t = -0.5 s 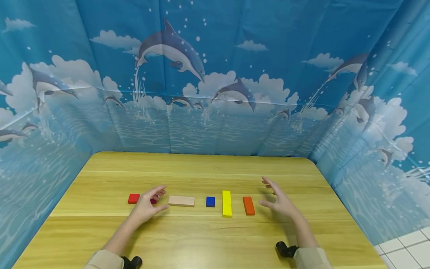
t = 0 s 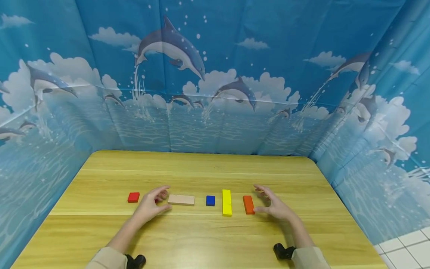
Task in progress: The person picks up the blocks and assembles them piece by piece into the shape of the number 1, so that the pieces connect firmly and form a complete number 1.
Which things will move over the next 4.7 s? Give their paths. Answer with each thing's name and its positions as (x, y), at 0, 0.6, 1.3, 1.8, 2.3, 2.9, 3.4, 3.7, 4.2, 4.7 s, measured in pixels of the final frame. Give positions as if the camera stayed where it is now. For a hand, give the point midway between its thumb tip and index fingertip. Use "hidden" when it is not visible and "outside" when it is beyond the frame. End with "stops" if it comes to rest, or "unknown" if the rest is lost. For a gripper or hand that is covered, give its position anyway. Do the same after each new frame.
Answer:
natural wood rectangular block: (181, 200) (181, 200) (181, 199) (182, 200) (184, 203) (187, 218) (191, 235) (194, 242) (197, 248) (198, 250)
left hand: (177, 197) (179, 198) (180, 200) (180, 202) (182, 205) (184, 220) (188, 236) (191, 243) (194, 249) (195, 251)
right hand: (261, 196) (257, 202) stops

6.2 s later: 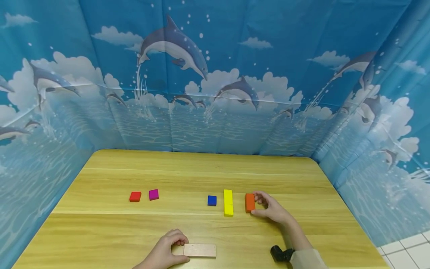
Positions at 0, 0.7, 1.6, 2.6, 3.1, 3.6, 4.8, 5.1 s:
orange rectangular block: (250, 203) (237, 203) (210, 221) (204, 231) (203, 233) hidden (200, 233) (200, 233)
right hand: (258, 202) (245, 203) (217, 221) (211, 232) (211, 229) unknown

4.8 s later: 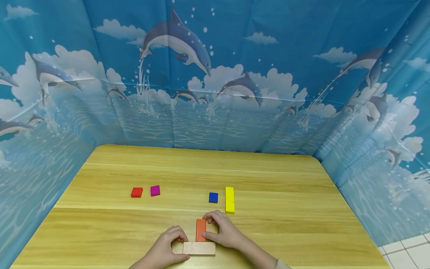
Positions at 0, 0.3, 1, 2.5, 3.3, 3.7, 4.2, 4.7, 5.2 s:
long yellow block: (230, 200) (230, 200) (230, 200) (230, 200) (222, 194) (211, 197) (203, 202) (200, 205) (201, 202)
right hand: (209, 227) (217, 209) (238, 194) (237, 199) (230, 194) (219, 197) (211, 201) stops

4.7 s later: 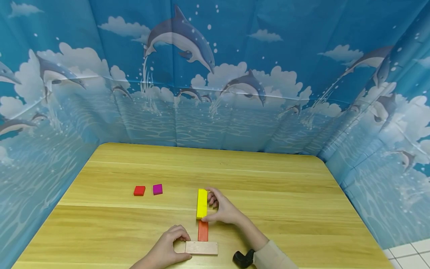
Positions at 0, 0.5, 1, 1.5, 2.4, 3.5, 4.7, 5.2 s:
right hand: (211, 203) (211, 200) (212, 200) (212, 202) (214, 195) (213, 198) (226, 187) (216, 200)

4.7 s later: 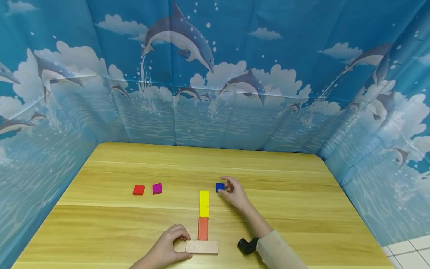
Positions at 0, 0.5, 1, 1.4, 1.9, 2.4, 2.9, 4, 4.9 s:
blue square block: (220, 188) (218, 186) (218, 186) (218, 186) (218, 186) (218, 187) (219, 188) (213, 179) (206, 184)
right hand: (226, 186) (216, 199) (214, 202) (214, 202) (223, 186) (225, 189) (226, 190) (221, 180) (214, 184)

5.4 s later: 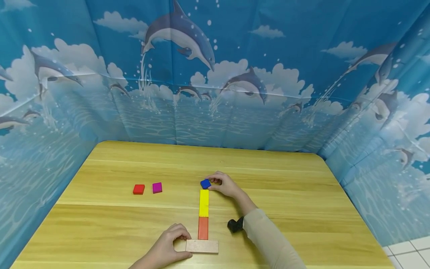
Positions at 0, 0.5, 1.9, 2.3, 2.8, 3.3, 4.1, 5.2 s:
left hand: (199, 248) (199, 247) (187, 219) (164, 196) (146, 187) stops

